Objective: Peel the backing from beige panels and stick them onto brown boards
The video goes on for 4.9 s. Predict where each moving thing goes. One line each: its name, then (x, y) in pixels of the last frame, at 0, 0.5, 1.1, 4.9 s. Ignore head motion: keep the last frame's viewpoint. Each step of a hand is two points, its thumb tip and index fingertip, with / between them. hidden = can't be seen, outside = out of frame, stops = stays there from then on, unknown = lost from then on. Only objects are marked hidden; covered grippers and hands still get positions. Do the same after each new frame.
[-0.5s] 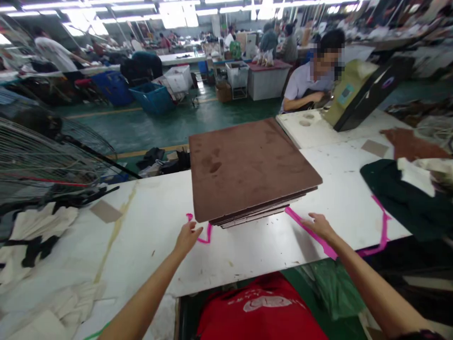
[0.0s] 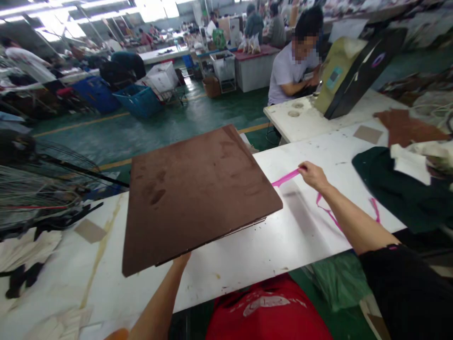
pink fabric strip: (296, 173) (319, 218) (193, 227) (70, 256)
right hand: (297, 175)/(296, 174) (153, 213)/(163, 186) (162, 225)/(135, 199) unknown

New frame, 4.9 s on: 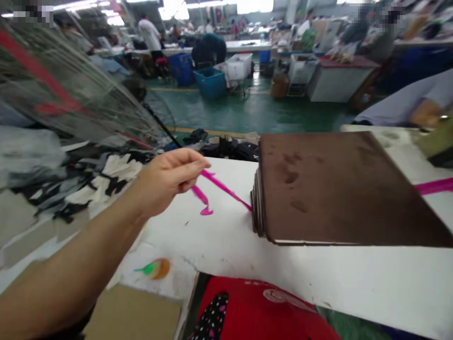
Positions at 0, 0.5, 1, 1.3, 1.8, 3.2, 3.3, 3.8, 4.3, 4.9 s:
pink fabric strip: (223, 187) (282, 164) (298, 154) (297, 145) (299, 139) (281, 144) (282, 144) (289, 145) (306, 172) (287, 159)
left hand: (206, 170)/(204, 172) (283, 182)/(271, 165) (288, 161)/(293, 156) (277, 139)/(287, 145) (328, 111)/(336, 115) (274, 170)/(264, 151) (268, 163)/(256, 144) (268, 121)/(276, 127) (275, 151)/(287, 146) (254, 158)/(249, 167)

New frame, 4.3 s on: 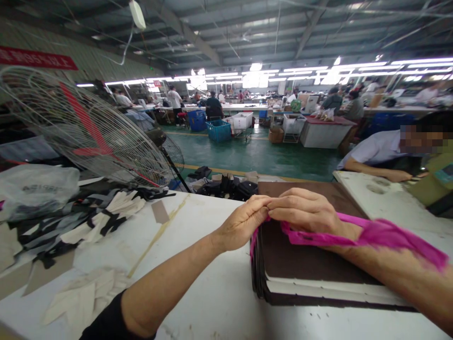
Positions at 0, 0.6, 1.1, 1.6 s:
pink fabric strip: (297, 234) (282, 218) (311, 211) (293, 210)
left hand: (270, 211)/(281, 206) (254, 213)/(249, 221) (276, 198)/(264, 205) (279, 200)/(263, 208)
right hand: (279, 220)/(270, 221) (299, 223)/(295, 230) (311, 204)/(304, 213) (298, 211)/(307, 225)

